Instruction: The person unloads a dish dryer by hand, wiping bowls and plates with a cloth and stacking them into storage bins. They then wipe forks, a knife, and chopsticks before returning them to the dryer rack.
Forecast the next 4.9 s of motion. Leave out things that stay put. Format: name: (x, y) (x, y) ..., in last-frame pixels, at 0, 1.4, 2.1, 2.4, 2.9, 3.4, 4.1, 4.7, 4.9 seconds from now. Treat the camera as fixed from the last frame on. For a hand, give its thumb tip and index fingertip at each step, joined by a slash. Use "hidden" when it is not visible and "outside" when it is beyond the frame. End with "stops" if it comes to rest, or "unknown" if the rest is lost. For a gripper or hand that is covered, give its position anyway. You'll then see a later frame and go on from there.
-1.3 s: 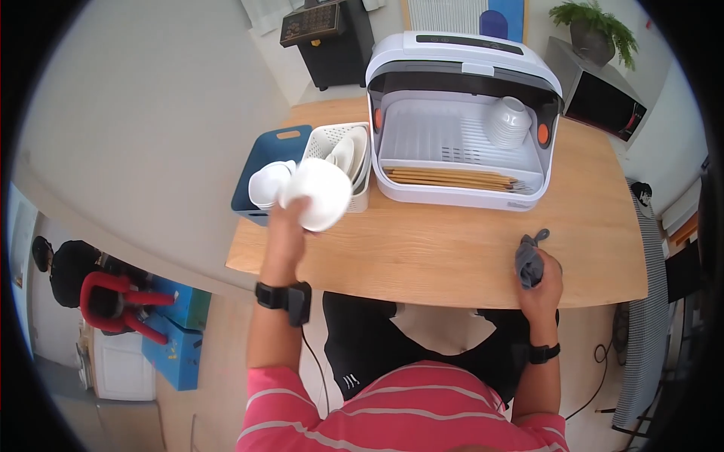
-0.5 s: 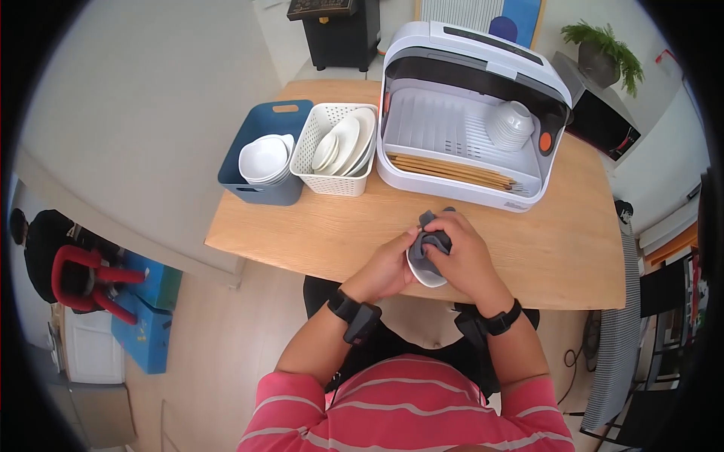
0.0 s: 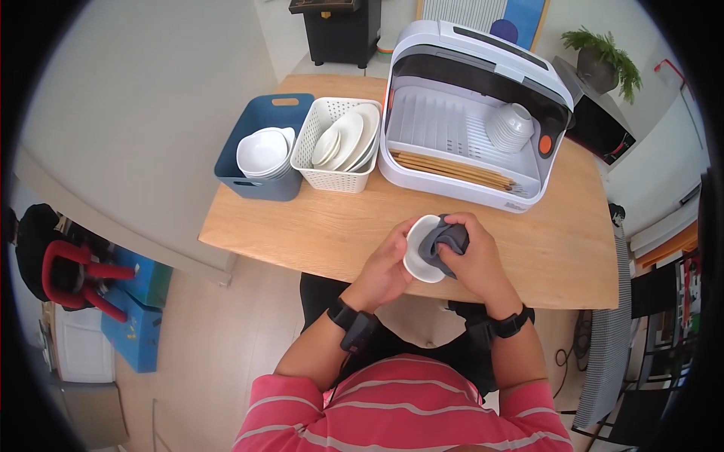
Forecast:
gray cloth: (445, 243) (436, 255) (540, 273) (540, 274) (538, 272) (538, 269) (526, 266) (493, 266) (494, 267)
small square white bowl: (428, 249) (410, 233) (492, 181) (523, 120) (519, 121) stops
left hand: (398, 230)/(428, 219) (379, 215)/(421, 216) (501, 177)/(488, 150) (528, 140)/(532, 102) (525, 138)/(525, 108) (518, 136)/(519, 106) (290, 118)/(283, 111) (252, 151)/(237, 143) (258, 150)/(244, 140)
right hand: (442, 248)/(448, 222) (432, 277)/(424, 258) (523, 285)/(544, 267) (525, 287)/(543, 269) (523, 292)/(540, 269) (523, 287)/(541, 267) (516, 278)/(529, 257) (487, 280)/(498, 257) (488, 280)/(498, 258)

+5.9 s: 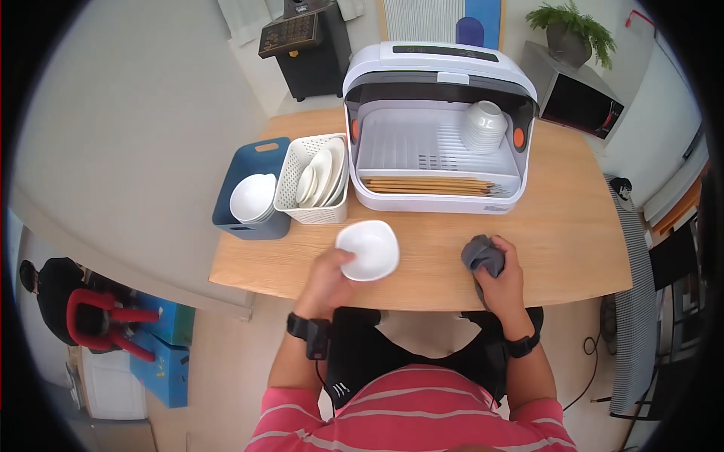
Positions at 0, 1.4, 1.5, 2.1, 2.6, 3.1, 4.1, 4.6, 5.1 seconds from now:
gray cloth: (482, 257) (406, 278) (405, 278) (457, 261) (522, 267) (524, 264) (508, 264) (485, 259) (488, 260)
small square white bowl: (368, 250) (402, 252) (404, 251) (410, 263) (453, 178) (487, 110) stops
white bowl with tab handle: (253, 197) (253, 197) (253, 197) (253, 197) (253, 197) (253, 197) (253, 197) (252, 195) (219, 170)
left hand: (348, 250)/(363, 233) (375, 254)/(402, 239) (376, 253)/(404, 239) (374, 253)/(412, 244) (468, 201)/(447, 161) (497, 129)/(485, 98) (269, 182)/(260, 172) (228, 197)/(223, 198) (204, 186)/(204, 180)
right hand: (479, 265)/(492, 240) (409, 290)/(399, 271) (412, 287)/(400, 272) (464, 275)/(452, 262) (510, 283)/(524, 264) (513, 284)/(523, 264) (503, 278)/(511, 254) (482, 274)/(489, 250) (485, 276)/(491, 252)

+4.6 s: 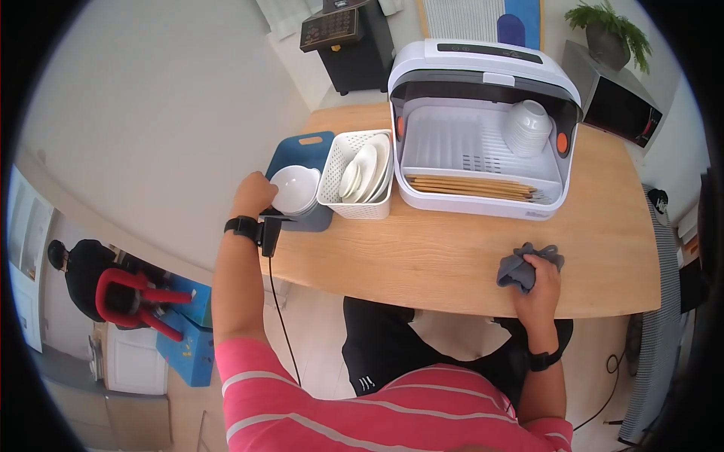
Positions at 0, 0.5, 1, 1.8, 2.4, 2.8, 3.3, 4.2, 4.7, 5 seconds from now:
gray cloth: (523, 267) (526, 268) (517, 252) (442, 275) (475, 208) (478, 255) (543, 268) stops
white bowl with tab handle: (294, 188) (262, 161) (443, 261) (441, 260) (444, 273) (450, 274) (508, 161) (521, 162) stops
left hand: (270, 189)/(265, 189) (246, 177)/(245, 171) (413, 271)/(437, 251) (404, 255)/(439, 241) (401, 264)/(440, 246) (421, 270)/(454, 249) (521, 196)/(511, 135) (530, 180)/(525, 143) (527, 170)/(519, 145) (525, 170)/(520, 144)
right hand: (518, 281)/(528, 257) (521, 284)/(529, 259) (516, 261)/(521, 242) (452, 284)/(461, 276) (472, 207)/(477, 204) (483, 275)/(484, 252) (535, 287)/(547, 266) stops

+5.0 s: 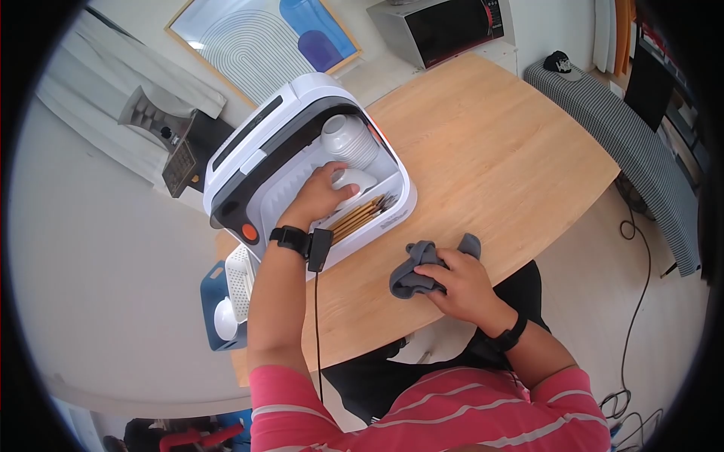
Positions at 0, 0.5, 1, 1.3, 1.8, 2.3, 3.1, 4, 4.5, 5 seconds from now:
left hand: (356, 189)/(344, 166) (348, 186)/(335, 168) (348, 199)/(335, 173) (345, 196)/(334, 174) (358, 182)/(339, 169) (360, 170)/(334, 169) (364, 166)/(348, 171) (364, 182)/(339, 175) (361, 186)/(344, 166) (362, 172)/(340, 169)

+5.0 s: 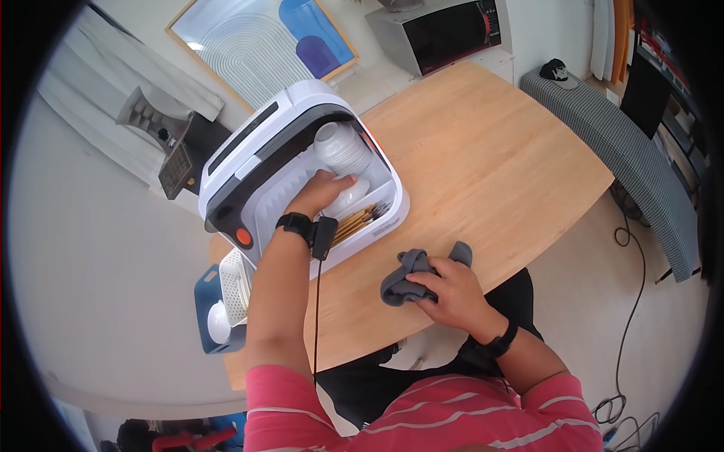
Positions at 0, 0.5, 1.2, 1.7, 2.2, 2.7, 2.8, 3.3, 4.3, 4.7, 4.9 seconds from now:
gray cloth: (413, 276) (413, 275) (411, 276) (410, 278) (408, 279) (407, 279) (406, 280) (354, 294) (305, 321) (343, 289) (401, 250)
white bowl with tab handle: (218, 322) (218, 322) (218, 322) (218, 322) (219, 321) (216, 320) (205, 321) (324, 314) (322, 331) (324, 327) (322, 324)
left hand: (355, 179)/(334, 176) (350, 167)/(342, 161) (349, 181)/(326, 172) (320, 206)/(303, 194) (208, 323)/(200, 320) (202, 324)/(196, 326) (193, 326)/(189, 329) (304, 334)/(303, 308) (287, 328)/(311, 307) stops
right hand: (421, 299)/(412, 278) (421, 300)/(413, 278) (419, 299)/(410, 277) (415, 299)/(409, 278) (419, 294)/(411, 275) (416, 292)/(410, 274) (416, 292)/(410, 274) (352, 293)/(357, 275) (326, 347)/(311, 339) (366, 305)/(350, 299) (423, 273)/(410, 262)

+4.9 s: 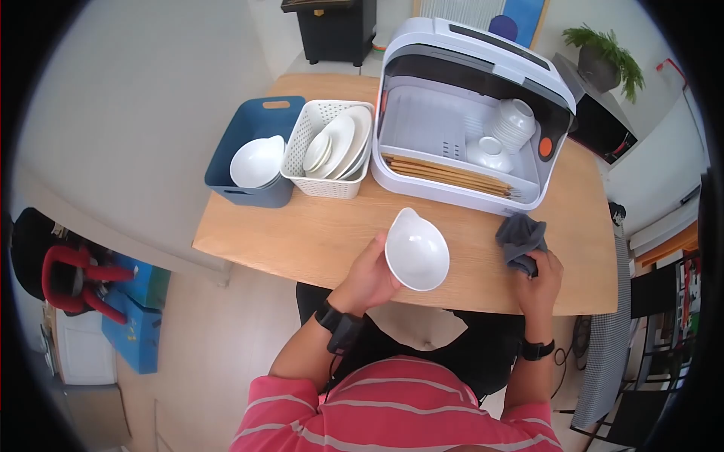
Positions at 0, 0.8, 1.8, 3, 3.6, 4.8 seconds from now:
gray cloth: (521, 241) (544, 259) (546, 259) (534, 256) (531, 257) (448, 250)
white bowl with tab handle: (416, 251) (516, 152) (499, 155) (490, 152) stops
white bowl with tab handle: (257, 162) (257, 162) (257, 162) (257, 161) (288, 173) (432, 252)
left hand: (381, 232)/(416, 225) (511, 175)/(513, 127) (502, 171)/(487, 132) (242, 161)/(229, 153) (268, 184)/(280, 161) (419, 263)/(422, 221)
right hand: (521, 270)/(525, 255) (530, 285)/(541, 272) (531, 286)/(543, 273) (529, 283)/(537, 269) (526, 278)/(535, 262) (446, 258)/(450, 244)

